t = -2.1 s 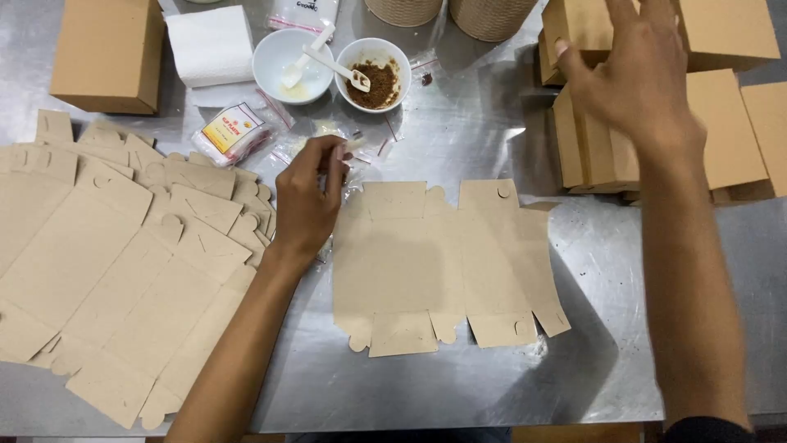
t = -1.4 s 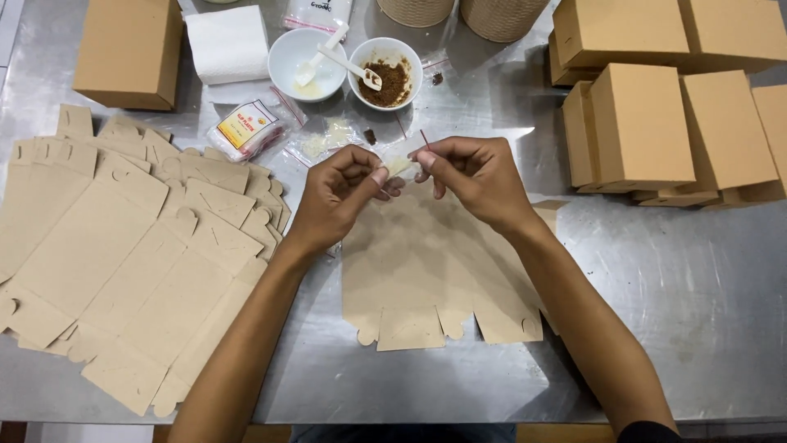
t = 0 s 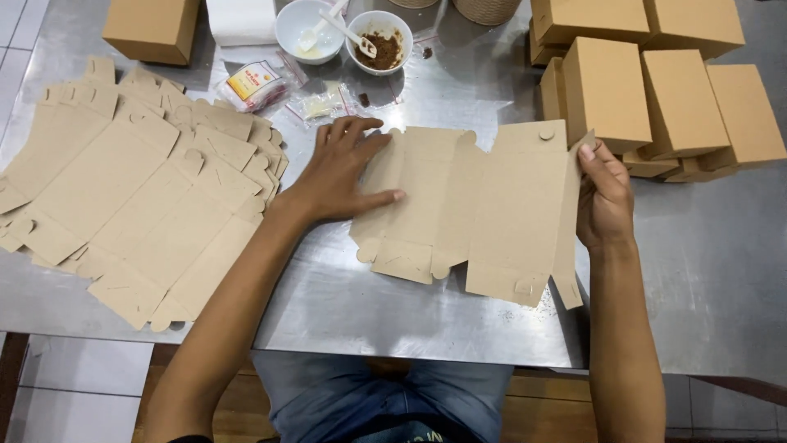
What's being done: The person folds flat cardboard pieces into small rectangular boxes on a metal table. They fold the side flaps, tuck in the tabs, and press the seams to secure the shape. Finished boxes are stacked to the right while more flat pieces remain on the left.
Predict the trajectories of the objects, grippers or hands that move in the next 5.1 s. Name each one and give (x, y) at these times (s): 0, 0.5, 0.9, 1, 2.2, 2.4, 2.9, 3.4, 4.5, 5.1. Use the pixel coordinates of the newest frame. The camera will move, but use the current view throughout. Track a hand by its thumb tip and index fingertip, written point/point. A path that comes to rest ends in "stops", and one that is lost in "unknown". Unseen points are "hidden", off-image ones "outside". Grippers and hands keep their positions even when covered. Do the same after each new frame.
flat die-cut cardboard box blank: (462, 209) (462, 214) (454, 212) (445, 208) (378, 193) (377, 193) (365, 194) stops
left hand: (401, 199)/(390, 141) (405, 219)/(388, 140) (397, 202)/(395, 149) (385, 177)/(385, 137) (428, 245)/(436, 176) (430, 243)/(437, 176) (428, 248)/(436, 177) (439, 230)/(442, 172) stops
right hand: (588, 148)/(578, 147) (568, 152)/(547, 142) (545, 153)/(529, 154) (539, 147)/(518, 144) (483, 156)/(473, 166) (483, 157)/(471, 165) (455, 186)/(453, 163) (440, 190)/(446, 152) (437, 234)/(459, 133) (440, 208)/(461, 130)

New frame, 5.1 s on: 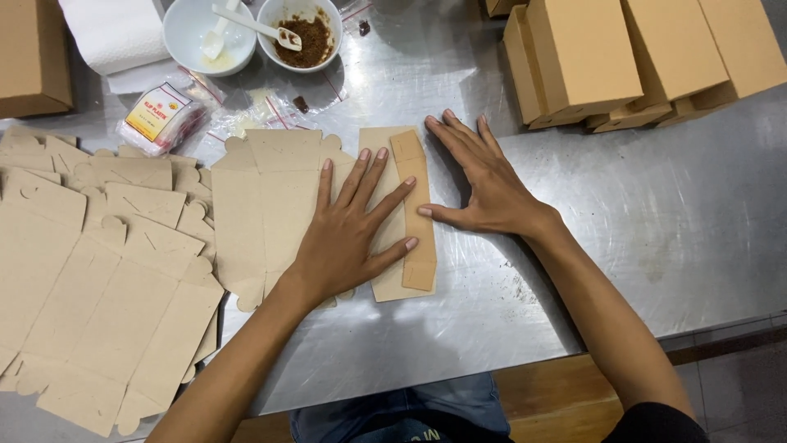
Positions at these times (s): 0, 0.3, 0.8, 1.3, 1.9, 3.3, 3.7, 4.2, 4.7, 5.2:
right hand: (418, 217)/(424, 122) (420, 178)/(426, 110) (420, 157)/(425, 112) (420, 172)/(423, 113) (421, 193)/(420, 120) (422, 256)/(413, 131) (417, 218)/(430, 115) (420, 188)/(435, 108) (419, 159)/(436, 103) (419, 166)/(434, 104)

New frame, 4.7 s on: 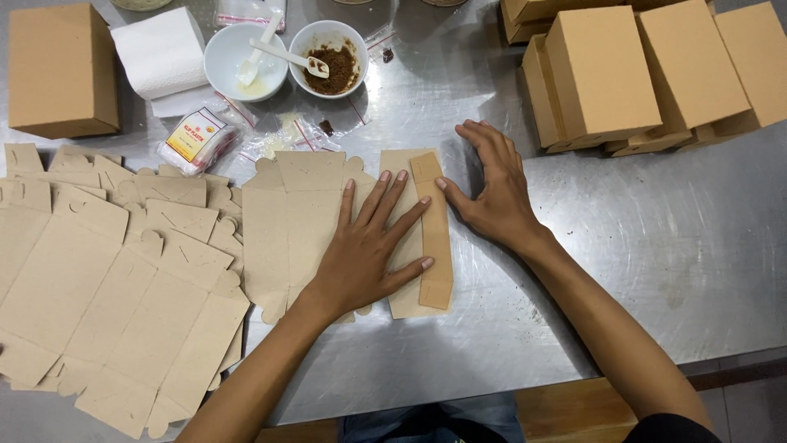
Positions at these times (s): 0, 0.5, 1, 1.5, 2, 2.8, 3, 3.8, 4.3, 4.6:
flat die-cut cardboard box blank: (347, 235) (347, 235) (347, 235) (347, 235) (348, 236) (362, 232) (360, 235) (415, 235) (434, 209) (422, 211)
right hand: (438, 180)/(455, 127) (438, 186)/(454, 128) (441, 226)/(449, 138) (441, 257)/(446, 140) (441, 263)/(453, 155) (472, 195)/(468, 156) (473, 183)/(467, 161) (548, 176)/(552, 155) (573, 199)/(560, 159) (521, 224)/(534, 206)

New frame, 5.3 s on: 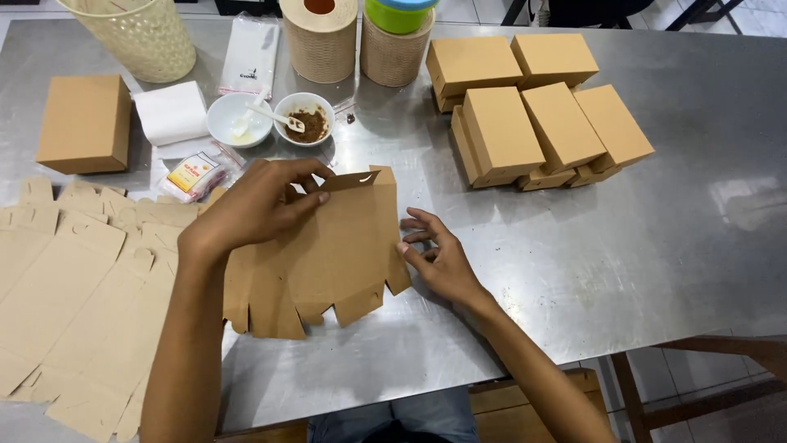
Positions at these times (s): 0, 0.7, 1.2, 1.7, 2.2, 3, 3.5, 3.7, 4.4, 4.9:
flat die-cut cardboard box blank: (314, 252) (314, 262) (298, 252) stops
left hand: (320, 195)/(334, 183) (388, 254)/(369, 212) (386, 259)/(373, 202) (382, 269)/(377, 209) (383, 270)/(374, 211) (371, 252)/(375, 209) stops
right hand: (401, 247)/(409, 211) (406, 256)/(403, 230) (386, 235)/(383, 231) (382, 219)/(375, 205) (377, 212)/(372, 192) (378, 257)/(369, 191) (380, 292)/(366, 191) (381, 289)/(367, 192) (379, 236)/(374, 189) (378, 212)/(374, 191)

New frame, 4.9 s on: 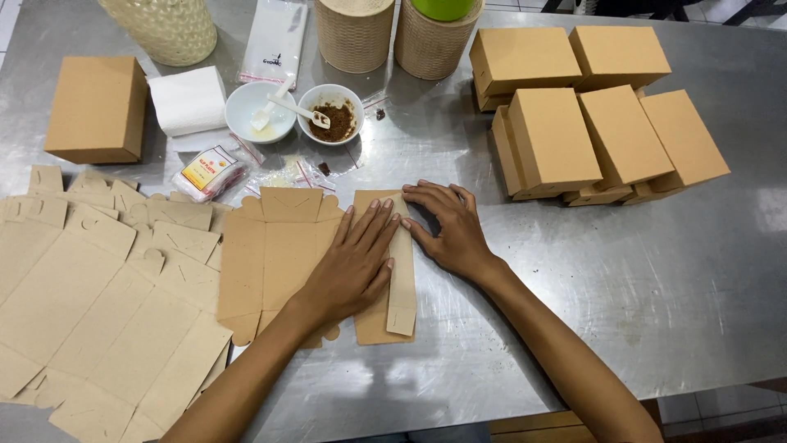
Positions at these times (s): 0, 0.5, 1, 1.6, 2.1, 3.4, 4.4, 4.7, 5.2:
right hand: (404, 222)/(401, 198) (405, 232)/(400, 199) (402, 282)/(398, 201) (402, 319)/(396, 200) (405, 302)/(397, 199) (406, 229)/(401, 204) (406, 266)/(403, 204) (404, 297)/(402, 203) (404, 302)/(401, 201)

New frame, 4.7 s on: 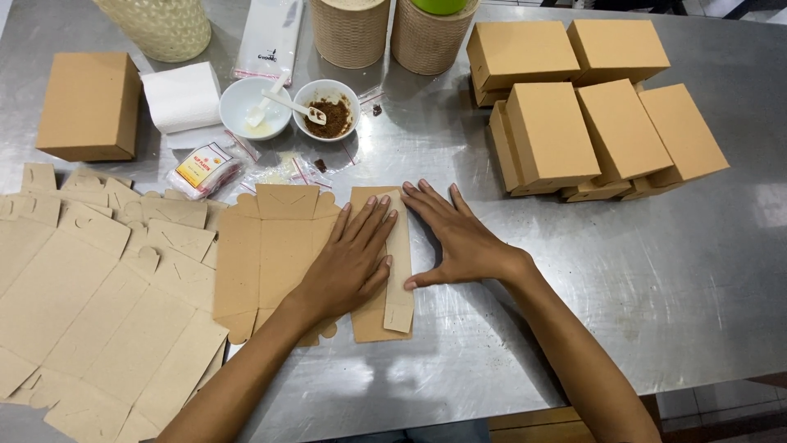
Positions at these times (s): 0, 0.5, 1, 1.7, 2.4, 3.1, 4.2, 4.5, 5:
flat die-cut cardboard box blank: (314, 265) (314, 264) (315, 264) (313, 265) (312, 264) (313, 264) (334, 265) (374, 266) (353, 213)
left hand: (390, 258)/(399, 215) (391, 260)/(400, 215) (390, 260)/(395, 213) (390, 258)/(393, 211) (391, 259)/(391, 205) (391, 260)/(397, 213) (345, 233)/(341, 169) (328, 231)/(358, 195) (203, 184)/(247, 159)
right hand: (402, 294)/(400, 200) (403, 299)/(399, 198) (401, 256)/(400, 198) (403, 212)/(403, 200) (402, 273)/(399, 197) (402, 280)/(397, 198) (432, 254)/(425, 258) (444, 242)/(463, 218) (461, 205)/(466, 188)

